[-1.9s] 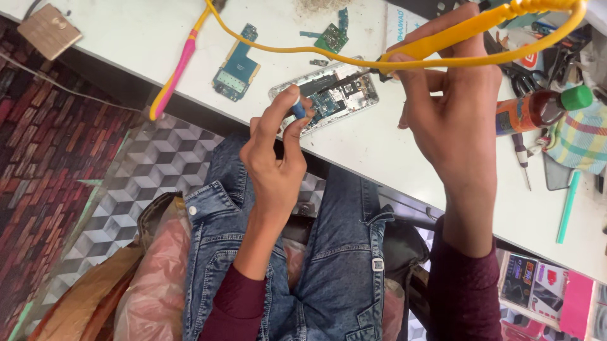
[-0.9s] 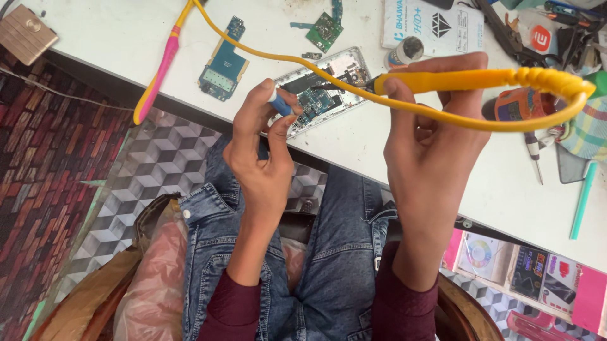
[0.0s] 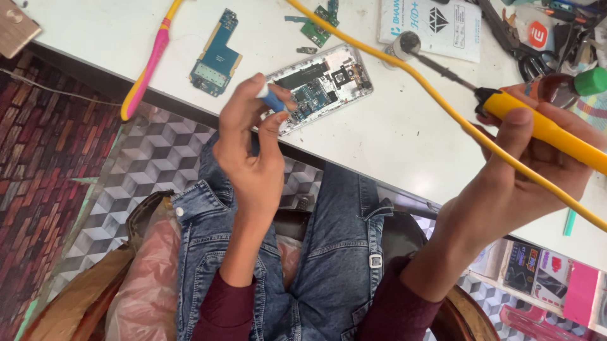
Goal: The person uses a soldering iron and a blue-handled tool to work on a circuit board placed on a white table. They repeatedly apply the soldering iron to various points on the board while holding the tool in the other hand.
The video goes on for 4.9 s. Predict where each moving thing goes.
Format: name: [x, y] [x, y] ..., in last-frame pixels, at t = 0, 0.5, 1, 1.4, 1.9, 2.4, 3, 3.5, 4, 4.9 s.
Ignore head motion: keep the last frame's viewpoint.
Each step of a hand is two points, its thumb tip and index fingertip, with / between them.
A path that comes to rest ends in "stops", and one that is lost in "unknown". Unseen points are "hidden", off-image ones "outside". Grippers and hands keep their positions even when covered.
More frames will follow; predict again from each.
yellow soldering iron: [536, 126] [500, 113] [523, 127] [459, 119] [443, 118] [438, 118] [432, 118] [431, 115] stops
right hand: [520, 117]/[537, 114] [487, 94]/[491, 99] [510, 106]/[521, 109] [450, 102]/[471, 98] [428, 102]/[451, 99] [423, 103]/[489, 88] [413, 106]/[428, 107] [408, 101]/[425, 103] stops

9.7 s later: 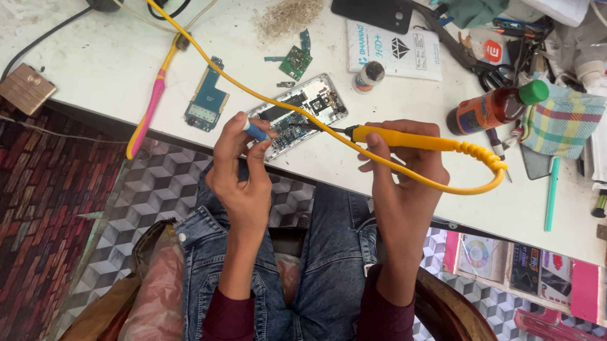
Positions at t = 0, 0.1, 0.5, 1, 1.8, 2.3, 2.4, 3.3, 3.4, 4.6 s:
yellow soldering iron: [398, 139] [398, 140] [398, 140] [382, 144] [382, 142] [479, 145] [463, 141] [444, 148] [422, 144] [379, 139]
right hand: [372, 133]/[386, 127] [371, 133]/[384, 127] [372, 137]/[388, 126] [356, 140]/[372, 127] [354, 137]/[368, 129] [465, 124]/[478, 124] [446, 124]/[459, 123] [432, 135]/[452, 135] [403, 133]/[422, 134] [352, 132]/[369, 129]

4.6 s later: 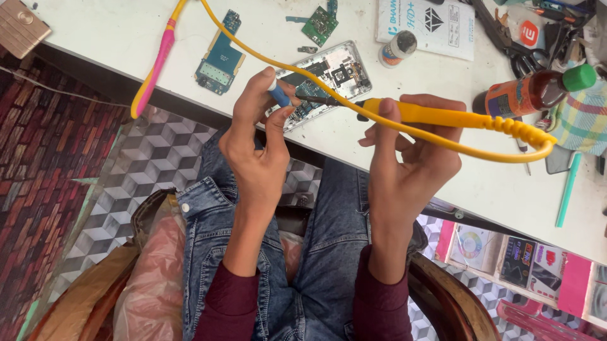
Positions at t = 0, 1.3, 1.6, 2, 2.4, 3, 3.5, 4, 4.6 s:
yellow soldering iron: [417, 114] [410, 102] [401, 106] [400, 105] [405, 101] [383, 113] [391, 112] stops
left hand: [280, 106]/[269, 71] [281, 110]/[278, 79] [281, 111]/[278, 78] [281, 109]/[276, 79] [280, 109]/[277, 80] [278, 109]/[270, 81] stops
right hand: [387, 103]/[406, 102] [376, 92]/[405, 75] [365, 96]/[413, 66] [363, 93]/[405, 74] [369, 87]/[389, 81] [350, 100]/[365, 101] [355, 100]/[384, 92] [353, 102]/[376, 98] [358, 103]/[400, 86]

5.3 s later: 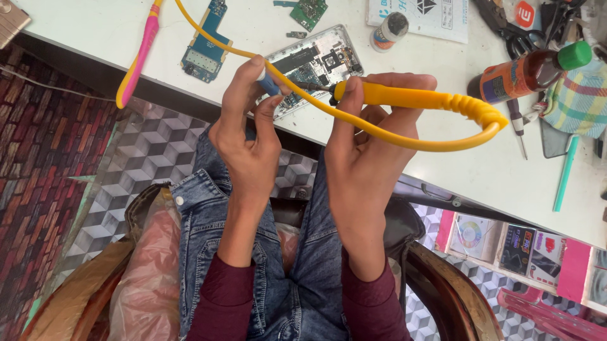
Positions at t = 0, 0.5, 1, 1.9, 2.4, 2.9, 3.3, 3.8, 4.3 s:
yellow soldering iron: [387, 96] [406, 93] [415, 94] [411, 97] [401, 103] [404, 103] [392, 105] [406, 102] [425, 92]
right hand: [351, 86]/[401, 66] [376, 83]/[393, 88] [395, 83]/[402, 80] [393, 86]/[401, 83] [379, 88]/[391, 89] [384, 90]/[397, 84] [364, 91]/[384, 89] [381, 91]/[390, 91] [398, 82]/[408, 78]

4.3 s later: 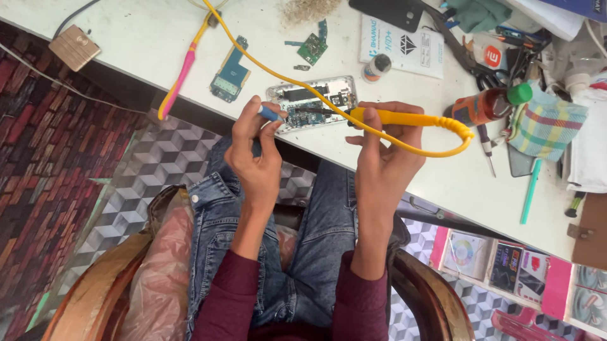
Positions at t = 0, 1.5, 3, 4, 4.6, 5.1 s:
yellow soldering iron: [391, 117] [380, 129] [380, 131] [407, 133] [415, 136] [411, 138]
small blue-handled screwdriver: [269, 114] [278, 113] [276, 114] [257, 108] [237, 104] hidden
left hand: [271, 122]/[258, 96] [279, 122]/[270, 96] [278, 122]/[268, 97] [266, 114]/[243, 88] [254, 106]/[230, 80] [320, 34]/[315, 30]
right hand: [370, 110]/[379, 107] [361, 124]/[373, 122] [359, 122]/[373, 122] [393, 121]/[400, 118] [401, 124]/[411, 121] [396, 125]/[409, 126]

